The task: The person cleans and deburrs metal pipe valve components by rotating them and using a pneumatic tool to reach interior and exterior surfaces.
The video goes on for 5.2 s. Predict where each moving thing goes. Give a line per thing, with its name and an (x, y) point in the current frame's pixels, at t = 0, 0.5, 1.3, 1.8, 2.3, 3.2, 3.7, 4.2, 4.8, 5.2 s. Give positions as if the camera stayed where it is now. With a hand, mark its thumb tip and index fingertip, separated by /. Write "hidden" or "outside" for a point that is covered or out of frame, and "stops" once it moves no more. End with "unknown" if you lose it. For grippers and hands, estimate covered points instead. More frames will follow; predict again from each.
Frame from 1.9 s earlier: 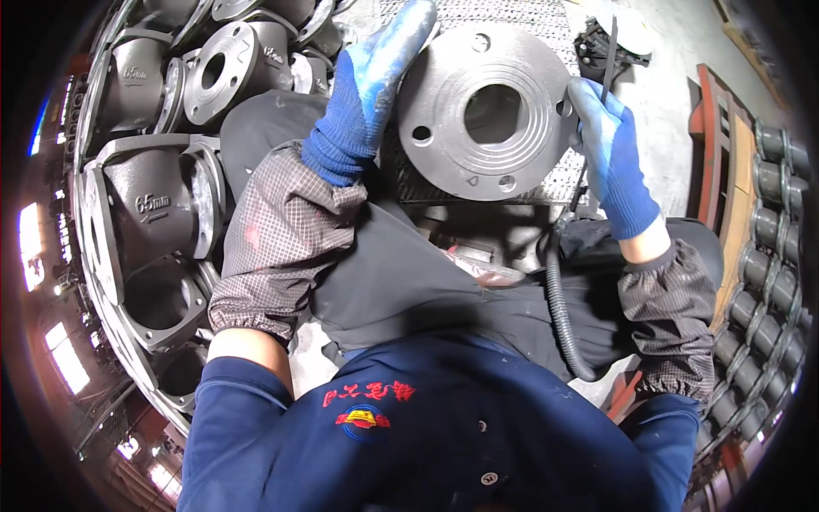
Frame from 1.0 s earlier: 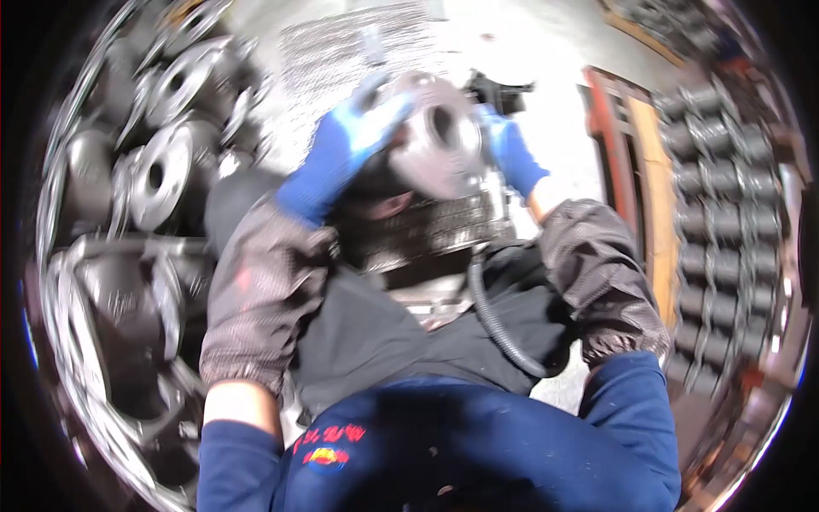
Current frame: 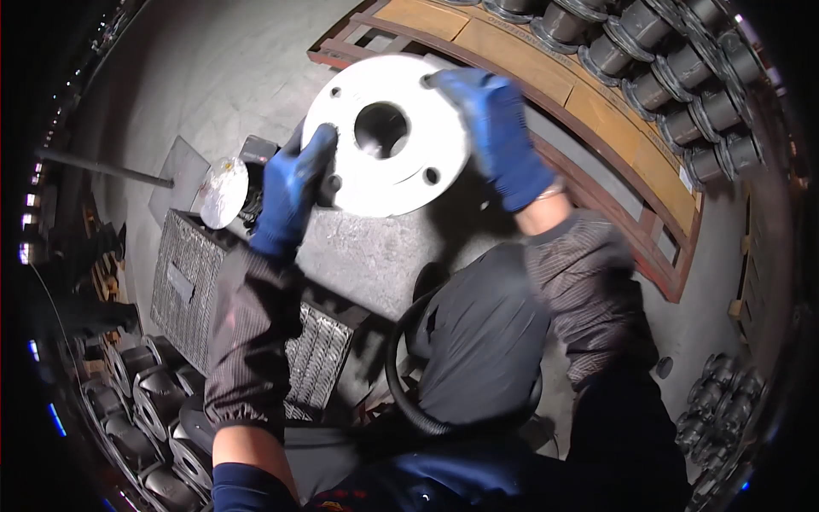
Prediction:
gray flanged valve body: (384, 137) (540, 93) stops
left hand: (333, 136)/(334, 123) (508, 67)/(504, 58) (438, 159)/(441, 150) (386, 305)/(389, 292) (381, 307)/(383, 295) (382, 305)/(384, 293) (383, 304)/(385, 291) (387, 303)/(387, 293) (318, 331)/(313, 315) (216, 479)/(201, 467)
right hand: (435, 89)/(429, 84) (582, 56)/(576, 58) (591, 88)/(589, 98) (557, 154)/(561, 147) (546, 149)/(543, 141) (539, 157)/(535, 147) (545, 149)/(540, 137) (549, 155)/(542, 146) (520, 220)/(514, 222) (127, 165)/(117, 105)

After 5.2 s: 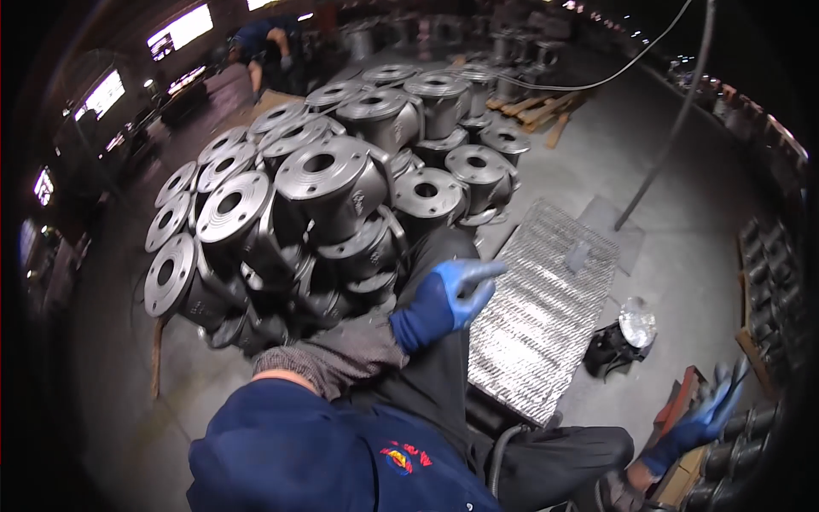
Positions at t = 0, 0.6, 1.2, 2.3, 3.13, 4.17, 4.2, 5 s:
gray flanged valve body: (335, 189) (335, 189) (341, 179) (381, 190) (544, 275) (509, 307) (504, 302) (509, 311)
flat metal hand file: hidden (575, 264) hidden (441, 158) (603, 285) hidden hidden (594, 319)
left hand: (493, 284)/(504, 269) (455, 211)/(448, 183) (359, 198)/(345, 179) (376, 206)/(384, 166) (545, 285)/(574, 268) (504, 267)/(513, 258) (504, 252)/(511, 245) (515, 260)/(511, 270)
right hand: (726, 388)/(740, 363) (569, 278)/(567, 263) (468, 144)/(457, 133) (434, 158)/(438, 162) (595, 281)/(594, 280) (588, 305)/(582, 313) (583, 306)/(580, 310) (591, 317)/(581, 317)

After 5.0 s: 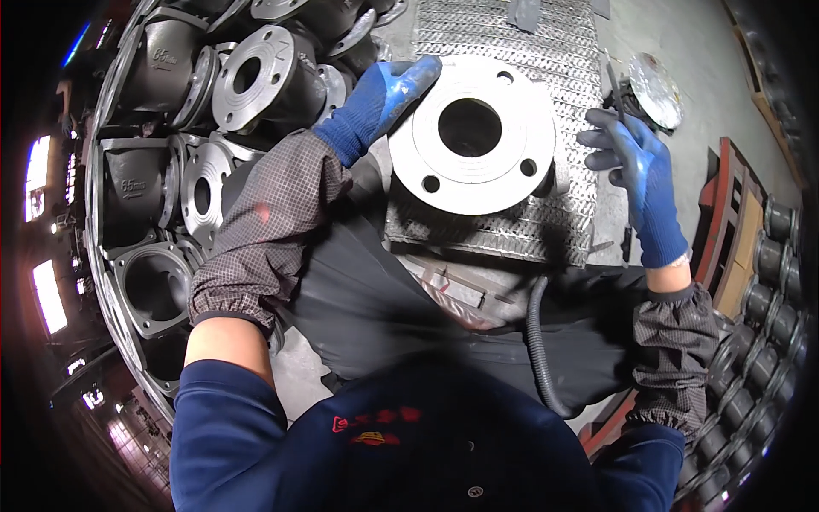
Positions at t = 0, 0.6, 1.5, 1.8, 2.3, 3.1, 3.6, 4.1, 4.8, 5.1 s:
gray flanged valve body: (472, 143) (526, 195) (504, 171) (502, 158) (496, 133) (421, 134) (429, 120) (435, 115) (479, 128) (473, 116)
flat metal hand file: (621, 122) (624, 176) (582, 215) (649, 187) (621, 171) (529, 151) (533, 113) (539, 121) (560, 159) (559, 168)
left hand: (435, 65)/(442, 76) (547, 146)/(530, 120) (485, 167)/(464, 96) (479, 157)/(469, 90) (438, 135)/(442, 86) (335, 103)/(363, 93) (345, 91)/(368, 85) (341, 90)/(363, 80) (397, 90)/(415, 65) (399, 105)/(417, 69)
right hand: (615, 122)/(595, 117) (618, 146)/(604, 135) (573, 144)/(568, 109) (679, 103)/(632, 83) (618, 131)/(593, 141) (515, 126)/(504, 125) (512, 77)/(506, 93) (525, 84)/(514, 99) (560, 89)/(533, 95) (550, 95)/(546, 112)

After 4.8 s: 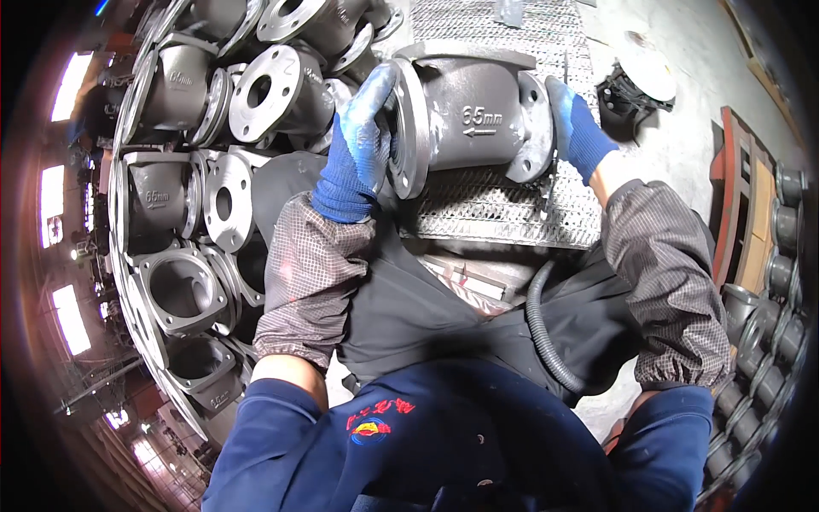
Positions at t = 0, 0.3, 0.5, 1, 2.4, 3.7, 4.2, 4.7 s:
gray flanged valve body: (471, 118) (464, 108) (451, 108) (442, 94) (495, 115) stops
flat metal hand file: (558, 143) (558, 151) (553, 145) (540, 123) (637, 182) (713, 146) (560, 215) (543, 242)
pneumatic grinder with ribbed hose: (544, 274) (544, 274) (544, 274) (544, 274) (544, 274) (663, 141) (492, 214) (485, 213)
left hand: (389, 90)/(403, 67) (395, 104)/(407, 71) (384, 94)/(389, 73) (361, 61)/(386, 59) (494, 230)/(504, 203) (664, 332)/(677, 255) (447, 139)/(500, 142) (465, 156)/(502, 170)
right hand: (547, 76)/(524, 86) (538, 82)/(539, 100) (533, 73)/(523, 87) (526, 58)/(502, 72) (636, 118)/(612, 131) (688, 165)/(671, 132) (523, 237)/(501, 195) (479, 210)/(488, 216)

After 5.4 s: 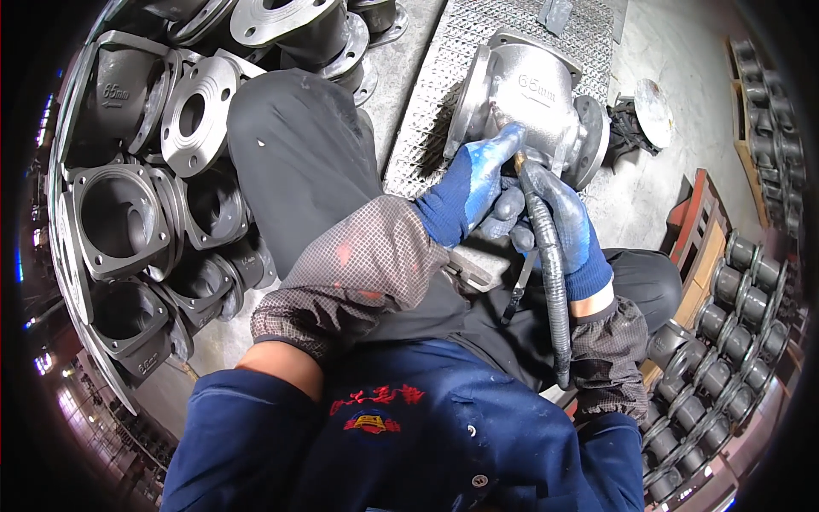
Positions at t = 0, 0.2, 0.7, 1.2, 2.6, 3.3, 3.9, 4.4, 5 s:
gray flanged valve body: (527, 105) (527, 105) (527, 105) (527, 105) (527, 105) (527, 105) (527, 105) (527, 109) (510, 119)
flat metal hand file: (529, 262) (529, 263) (470, 235) (435, 223) (534, 286) (500, 300) (600, 231) (606, 194) (545, 233)
pneumatic grinder with ribbed hose: (529, 189) (527, 187) (503, 149) (485, 148) (577, 223) (558, 222) (603, 199) (632, 149) (588, 183)
left hand: (510, 115)/(540, 146) (509, 127)/(534, 151) (469, 104)/(497, 125) (471, 125)/(472, 117) (535, 177)/(537, 178) (538, 191)/(539, 191) (538, 189)/(540, 177) (457, 55)/(469, 60) (480, 70)/(496, 44)
right hand: (543, 165)/(510, 173) (539, 165)/(505, 171) (518, 118)/(485, 117) (501, 105)/(474, 113) (576, 209)/(542, 198) (553, 216)/(529, 210) (600, 197)/(563, 190) (626, 133)/(609, 131) (581, 142)/(562, 137)

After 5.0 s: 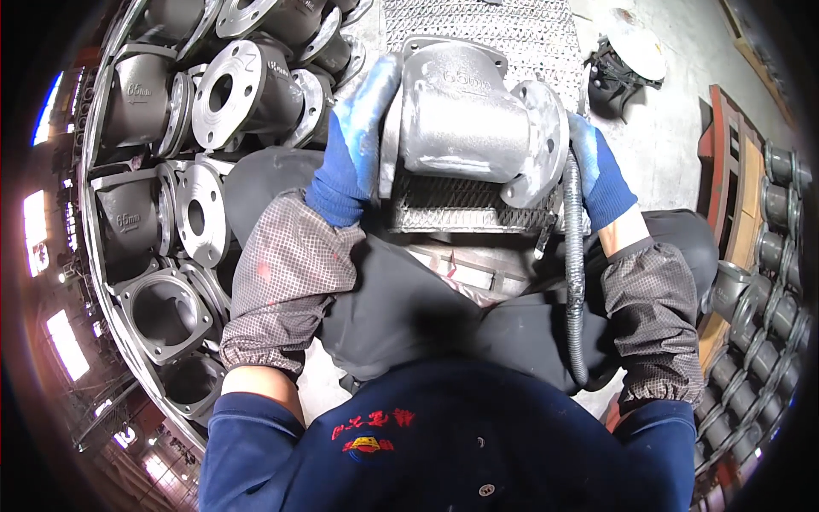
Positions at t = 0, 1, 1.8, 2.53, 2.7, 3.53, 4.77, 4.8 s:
gray flanged valve body: (467, 122) (455, 103) (460, 98) (451, 98) (449, 96) (457, 92) (441, 91) (452, 89)
flat metal hand file: (550, 224) (594, 109) (455, 213) (455, 196) (447, 187) (447, 188) (557, 179) (600, 145)
pneumatic grinder with ribbed hose: (572, 160) (570, 98) (416, 216) (421, 199) (416, 192) (416, 187) (536, 149) (574, 134)
left hand: (402, 95)/(408, 59) (368, 37)/(401, 37) (361, 39)/(396, 38) (357, 36)/(387, 31) (362, 42)/(375, 21) (370, 34)/(377, 16) (364, 29)/(381, 12) (363, 29)/(380, 12)
right hand: (557, 113)/(538, 114) (560, 82)/(545, 83) (412, 221)/(404, 202) (421, 206)/(407, 194) (414, 207)/(400, 195) (415, 202)/(406, 201) (528, 165)/(514, 150) (569, 133)/(550, 127)

